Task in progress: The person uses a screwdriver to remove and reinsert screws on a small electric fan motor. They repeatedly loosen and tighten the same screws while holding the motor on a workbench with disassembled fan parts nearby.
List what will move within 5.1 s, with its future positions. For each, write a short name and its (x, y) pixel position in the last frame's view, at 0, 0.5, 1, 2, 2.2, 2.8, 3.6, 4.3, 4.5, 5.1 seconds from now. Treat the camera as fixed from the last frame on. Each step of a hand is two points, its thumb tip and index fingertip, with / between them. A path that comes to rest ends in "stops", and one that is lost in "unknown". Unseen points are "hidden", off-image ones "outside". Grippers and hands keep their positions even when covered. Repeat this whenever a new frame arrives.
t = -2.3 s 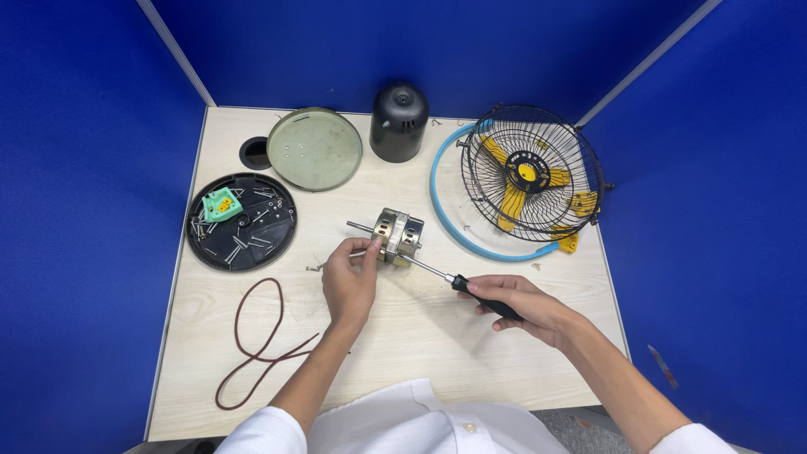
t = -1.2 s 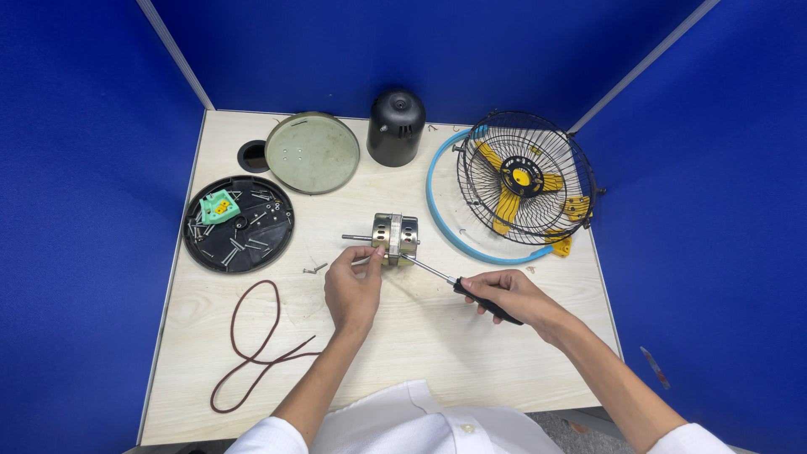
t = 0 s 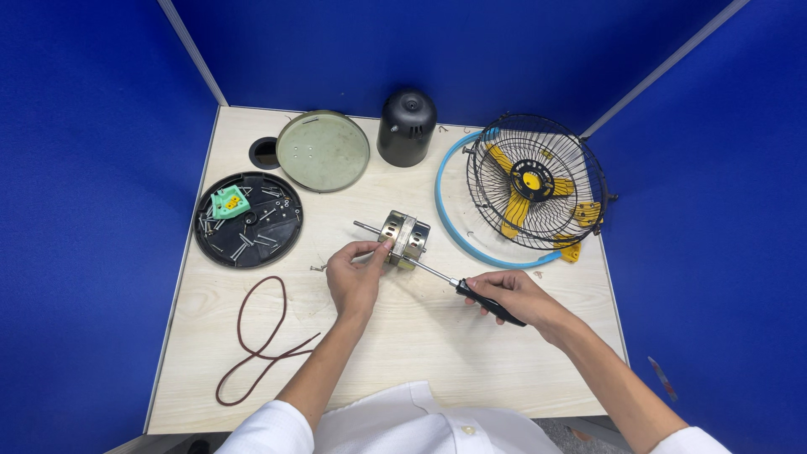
black-handled screwdriver: (463, 288) (461, 287) (462, 291) (471, 293) (472, 294) (493, 307) (476, 305) (474, 270) (467, 274) (476, 254)
left hand: (389, 245)/(381, 249) (384, 243)/(380, 249) (374, 243)/(371, 248) (410, 272)/(410, 253) (414, 270)/(414, 262) (439, 282)/(440, 276) (417, 278)/(420, 272) (463, 312)/(467, 305) (462, 317)/(468, 311) (451, 267)/(452, 267)
right hand: (466, 284)/(466, 298) (465, 282)/(464, 298) (467, 283)/(463, 300) (475, 284)/(474, 310) (476, 286)/(475, 311) (496, 303)/(493, 322) (479, 300)/(479, 320) (462, 280)/(467, 294) (455, 288)/(462, 300) (463, 273)/(455, 273)

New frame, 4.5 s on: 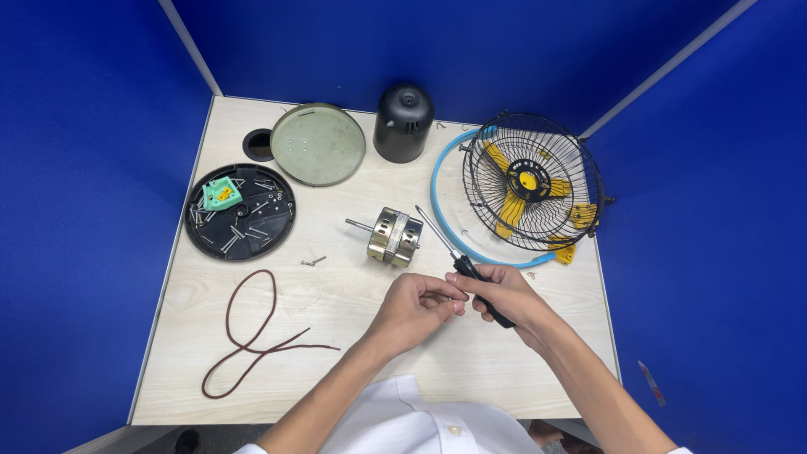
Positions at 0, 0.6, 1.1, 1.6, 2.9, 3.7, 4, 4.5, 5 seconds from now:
black-handled screwdriver: (464, 265) (473, 245) (479, 231) (455, 229) (444, 244) (444, 236) stops
silver motor bolt: hidden (456, 275) (448, 263) (441, 270) (428, 264) stops
left hand: (457, 307)/(463, 302) (448, 256)/(449, 256) (452, 277)/(455, 273) (452, 282)/(457, 283) (425, 264)/(431, 264) (424, 256)/(430, 266) (422, 254)/(435, 248) (422, 259)/(429, 262) (422, 255)/(433, 268)
right hand: (451, 278)/(458, 291) (459, 263)/(452, 263) (458, 251)/(457, 239) (442, 257)/(440, 245) (431, 268)/(430, 265) (432, 260)/(430, 256) stops

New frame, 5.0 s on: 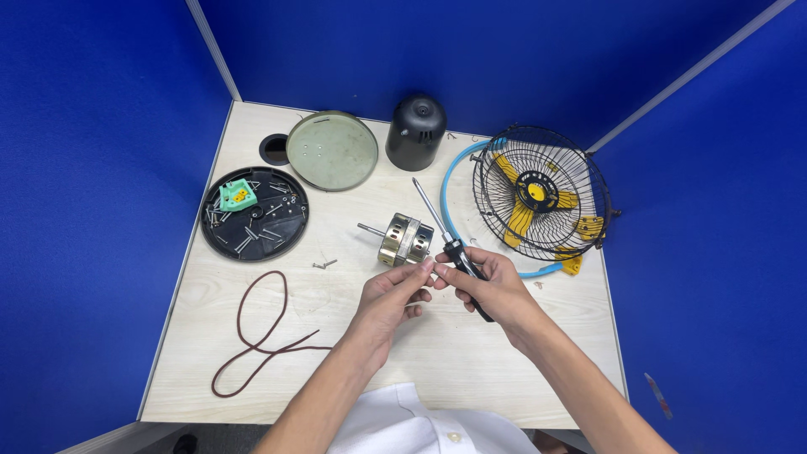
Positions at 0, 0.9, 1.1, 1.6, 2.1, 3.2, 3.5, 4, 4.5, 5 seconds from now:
black-handled screwdriver: (454, 248) (457, 252) (456, 253) (444, 250) (446, 234) (464, 200) (469, 196) (476, 207) (463, 207) (463, 213)
silver motor bolt: (434, 267) (443, 273) (440, 273) (434, 276) (431, 255) (433, 218) (434, 213) (443, 223) (434, 222) (437, 227)
left hand: (427, 264)/(438, 277) (432, 278)/(435, 274) (430, 277)/(430, 274) (426, 277)/(429, 275) (427, 257)/(428, 252) (426, 217)/(434, 215) (428, 211)/(439, 215) (437, 222)/(452, 220) (429, 223)/(437, 227) (429, 224)/(433, 233)
right hand: (437, 271)/(435, 266) (443, 274)/(441, 269) (441, 274)/(439, 271) (433, 276)/(431, 267) (432, 256)/(431, 247) (437, 224)/(443, 209) (440, 217)/(445, 204) (450, 222)/(452, 214) (440, 224)/(441, 218) (441, 230)/(439, 224)

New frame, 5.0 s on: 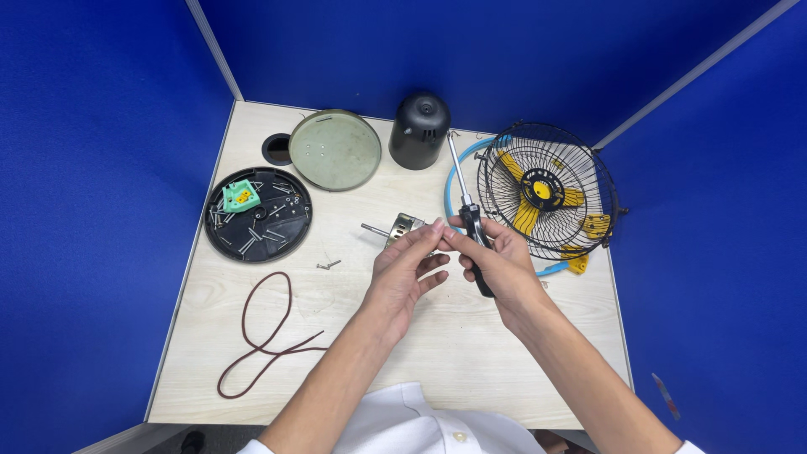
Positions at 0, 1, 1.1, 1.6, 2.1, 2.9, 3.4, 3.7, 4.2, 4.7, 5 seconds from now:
black-handled screwdriver: (470, 214) (470, 220) (471, 219) (470, 220) (475, 220) (486, 240) (479, 241) (480, 255) (463, 265) stops
metal fan motor: (405, 228) (405, 228) (405, 228) (405, 228) (405, 228) (405, 228) (405, 228) (405, 228) (415, 253) (416, 234) (423, 242)
left hand: (437, 226)/(440, 235) (442, 232)/(449, 245) (442, 235)/(448, 249) (436, 236)/(446, 255) (436, 242)/(450, 241) (312, 221)/(314, 216) (293, 235)/(290, 226) (384, 250)/(364, 228) (448, 269)/(395, 221) (423, 244)/(396, 201) (440, 267)/(394, 212)
right hand: (448, 232)/(446, 225) (447, 241)/(448, 234) (450, 241)/(450, 232) (451, 242)/(448, 230) (455, 239)/(455, 230) (471, 246)/(467, 257) (470, 249)/(462, 257) (463, 270)/(464, 275) (459, 277)/(453, 275) (471, 276)/(464, 273) (469, 277)/(460, 276)

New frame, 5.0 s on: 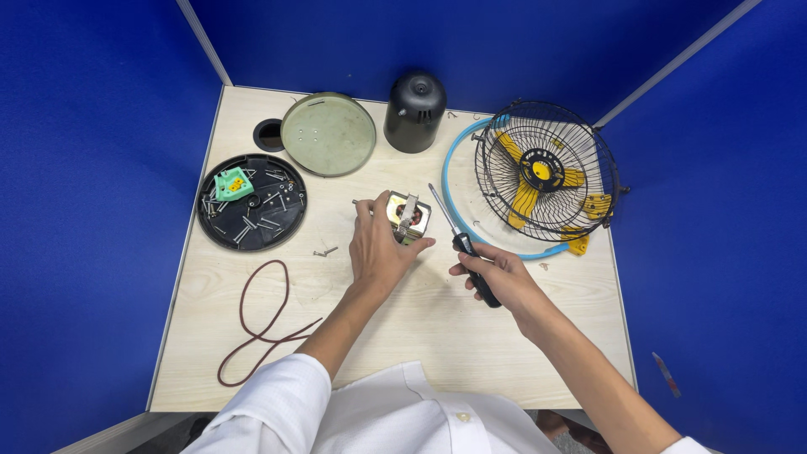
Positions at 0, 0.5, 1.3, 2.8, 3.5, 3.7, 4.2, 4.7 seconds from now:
black-handled screwdriver: (462, 243) (468, 263) (465, 256) (463, 258) (463, 262) (463, 263) stops
metal fan motor: (406, 216) (405, 208) (404, 199) (410, 202) (407, 201) (408, 202) (404, 202) (417, 195)
left hand: (433, 247)/(385, 193) (386, 226)/(377, 212) (394, 222)/(382, 211) (403, 228)/(387, 205) (390, 218)/(382, 209) stops
right hand: (462, 256)/(454, 255) (471, 259)/(471, 279) (468, 262)/(469, 263) (464, 275)/(465, 257) (467, 279)/(466, 262) (466, 280)/(465, 263) (470, 269)/(460, 259) (465, 258)/(449, 284)

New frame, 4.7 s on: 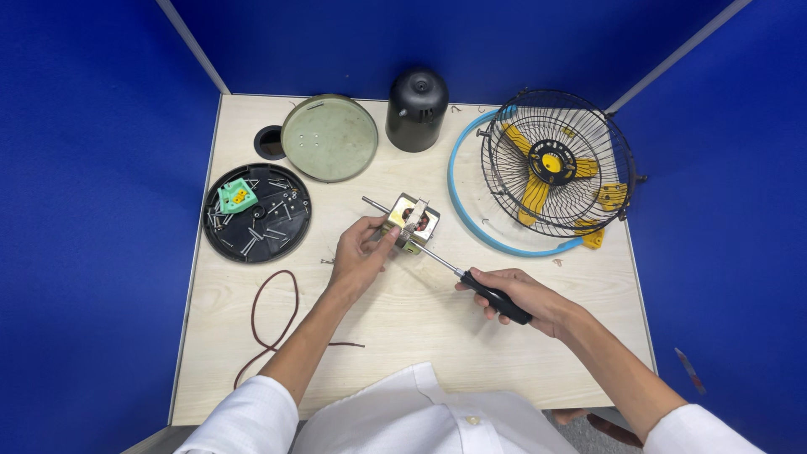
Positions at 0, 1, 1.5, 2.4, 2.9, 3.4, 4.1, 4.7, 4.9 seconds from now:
right hand: (471, 268)/(457, 294) (459, 282)/(457, 288) (481, 275)/(463, 278) (472, 277)/(457, 285) (459, 293)/(451, 300) (460, 293)/(454, 301) (478, 286)/(460, 289) (475, 282)/(462, 294) (470, 281)/(451, 316)

